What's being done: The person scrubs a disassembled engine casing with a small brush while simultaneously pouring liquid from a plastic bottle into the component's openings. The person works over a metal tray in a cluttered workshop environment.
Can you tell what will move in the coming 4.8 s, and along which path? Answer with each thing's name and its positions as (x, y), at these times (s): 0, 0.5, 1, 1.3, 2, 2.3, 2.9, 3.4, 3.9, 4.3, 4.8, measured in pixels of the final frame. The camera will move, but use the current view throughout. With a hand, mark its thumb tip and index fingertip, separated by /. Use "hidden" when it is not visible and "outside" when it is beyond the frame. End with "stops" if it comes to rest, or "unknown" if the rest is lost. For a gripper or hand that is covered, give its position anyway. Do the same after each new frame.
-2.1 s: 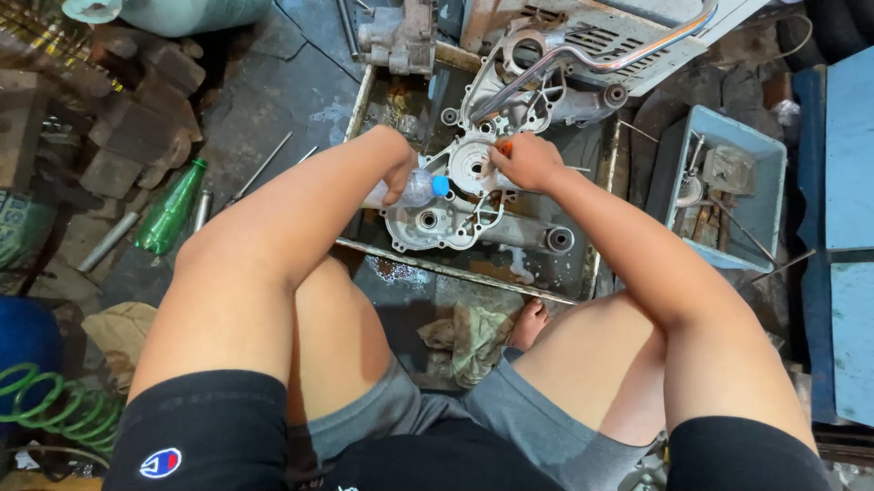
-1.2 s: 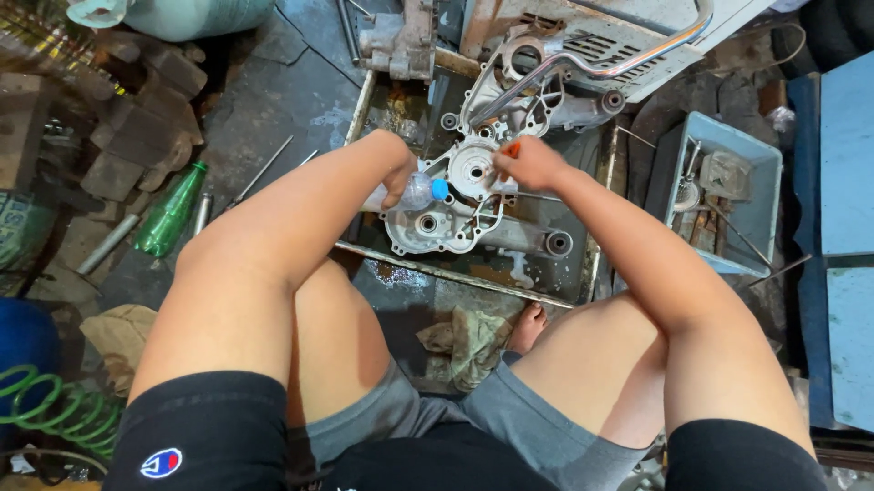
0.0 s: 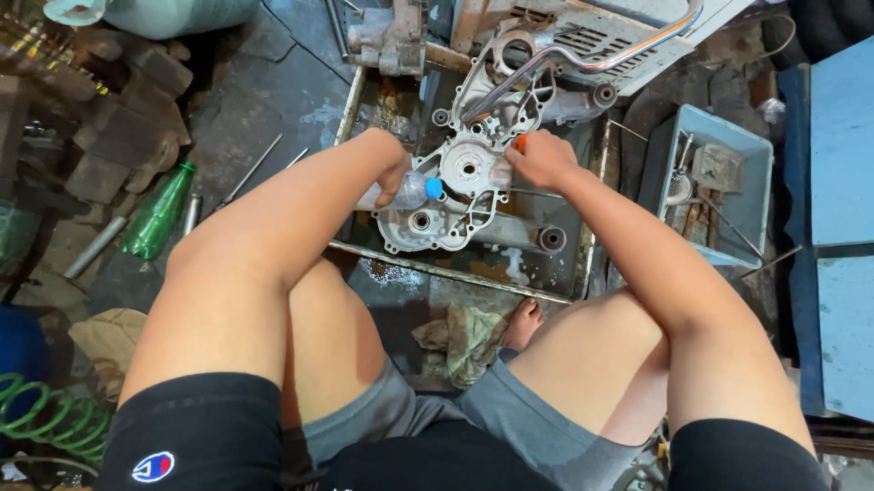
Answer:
small orange-handled brush: (516, 146) (510, 151) (518, 178) (537, 188) (548, 156) (539, 136) (522, 118) (490, 118) (476, 113) (492, 103) (526, 113)
right hand: (507, 153)/(520, 168) (501, 149)/(505, 159) (509, 180)/(520, 176) (524, 178)/(527, 171) (531, 156)/(531, 157) (520, 133)/(522, 140) (508, 116)/(518, 129) (479, 120)/(484, 126) (467, 117)/(479, 125) (485, 107)/(506, 122) (509, 120)/(512, 132)

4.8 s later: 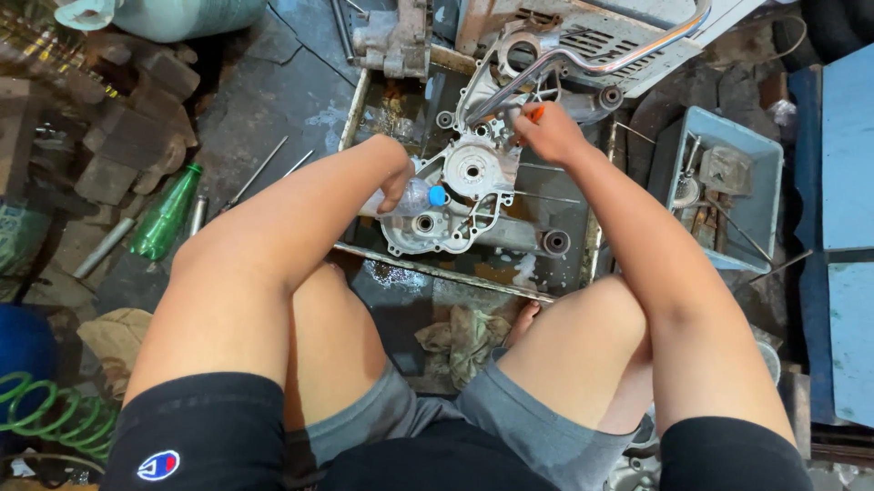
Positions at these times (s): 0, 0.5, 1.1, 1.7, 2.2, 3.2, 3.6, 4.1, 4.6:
clear plastic bottle with blue cap: (402, 199) (402, 199) (395, 200) (389, 206) (378, 205) (391, 203) stops
small orange-handled brush: (531, 117) (494, 167) (469, 160) (435, 150) (444, 145) (491, 132) (488, 127) (485, 140) (499, 149)
left hand: (378, 214)/(397, 183) (379, 216)/(402, 182) (372, 219)/(398, 183) (364, 220)/(391, 186) (353, 225)/(369, 192) (365, 221)/(391, 186) stops
right hand: (514, 124)/(517, 136) (485, 162)/(493, 158) (456, 162)/(458, 161) (424, 151)/(428, 163) (436, 141)/(443, 149) (473, 131)/(472, 136) (478, 127)/(480, 131) (471, 143)/(479, 146) (488, 153)/(499, 163)

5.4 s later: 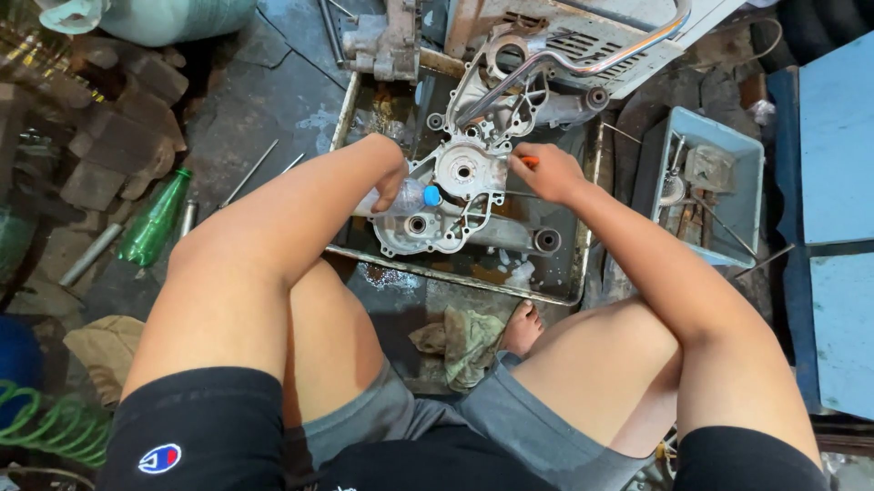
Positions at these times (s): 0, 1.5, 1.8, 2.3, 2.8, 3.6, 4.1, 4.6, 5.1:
clear plastic bottle with blue cap: (396, 198) (395, 198) (390, 197) (393, 197) (391, 198) (394, 198) (393, 197) (412, 197) (464, 194)
small orange-handled brush: (522, 161) (491, 156) (501, 154) (506, 158) (501, 163) (488, 194) (481, 197) (533, 155) (565, 143)
left hand: (372, 216)/(391, 185) (371, 218)/(392, 183) (367, 214)/(383, 186) (369, 216)/(389, 183) (367, 213)/(386, 182) (369, 217)/(392, 182) (370, 214)/(392, 180) (413, 214)/(429, 178) (463, 205)/(466, 190)
right hand: (509, 159)/(508, 162) (478, 164)/(485, 180) (491, 164)/(504, 176) (489, 164)/(492, 178) (493, 173)/(507, 185) (479, 202)/(481, 200) (476, 203)/(481, 203) (518, 157)/(516, 159) (555, 141)/(551, 142)

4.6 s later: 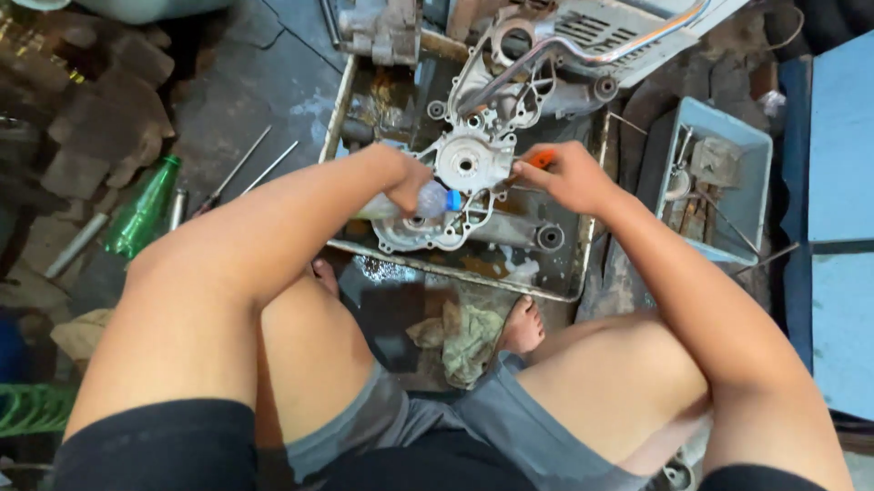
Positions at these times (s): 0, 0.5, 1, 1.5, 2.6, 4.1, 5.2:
clear plastic bottle with blue cap: (407, 202) (461, 198) (472, 199) (473, 195) (340, 179) (344, 187) (352, 185)
small orange-handled brush: (533, 162) (567, 150) (561, 154) (550, 157) (487, 183) (487, 186) (494, 188)
left hand: (408, 221)/(425, 181) (460, 209)/(463, 193) (466, 206)/(463, 197) (463, 209)/(463, 197) (334, 195)/(360, 155) (340, 204)/(364, 160) (348, 201)/(372, 157)
right hand: (517, 165)/(515, 167) (556, 148)/(552, 149) (551, 151)/(545, 155) (535, 159)/(531, 158) (475, 187)/(482, 190) (472, 195)/(478, 195) (480, 192)/(482, 195)

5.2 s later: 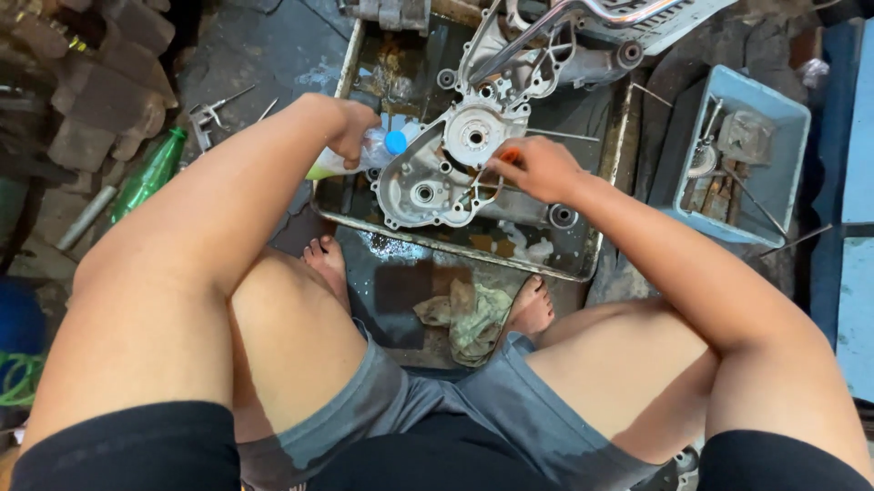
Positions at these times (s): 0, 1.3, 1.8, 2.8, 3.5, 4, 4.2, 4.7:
clear plastic bottle with blue cap: (355, 153) (365, 163) (365, 161) (364, 161) (361, 169) (371, 180) stops
small orange-handled brush: (504, 158) (496, 154) (517, 141) (516, 138) (550, 182) (561, 176) (551, 174) (495, 169)
left hand: (350, 170)/(376, 124) (353, 179)/(380, 139) (353, 176)/(379, 137) (352, 173)/(376, 142) (351, 186)/(378, 148) (358, 196)/(386, 159) stops
right hand: (488, 163)/(491, 166) (477, 162)/(484, 168) (499, 148)/(501, 166) (499, 139)/(528, 164) (537, 194)/(545, 190) (542, 186)/(544, 192) (530, 177)/(530, 182) (487, 178)/(492, 175)

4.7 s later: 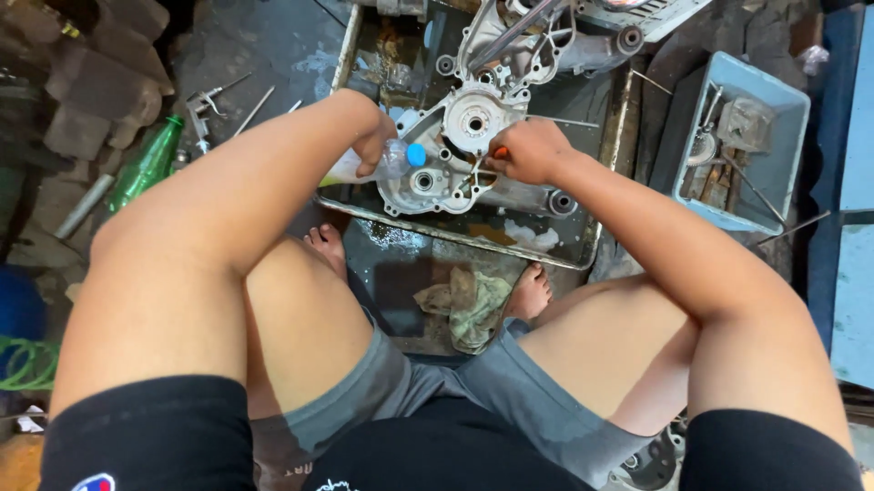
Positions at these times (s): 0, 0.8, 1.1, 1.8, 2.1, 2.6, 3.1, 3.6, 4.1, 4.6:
small orange-handled brush: (497, 154) (528, 113) (518, 113) (519, 119) (504, 115) (485, 109) (481, 114) (506, 102) (532, 110) (537, 108)
right hand: (489, 163)/(494, 160) (505, 112)/(515, 121) (497, 117)/(504, 125) (501, 124)/(511, 131) (482, 124)/(485, 129) (470, 108)/(477, 113) (464, 127)/(467, 128) (490, 106)/(495, 109) (512, 116)/(515, 116) (523, 111)/(526, 116)

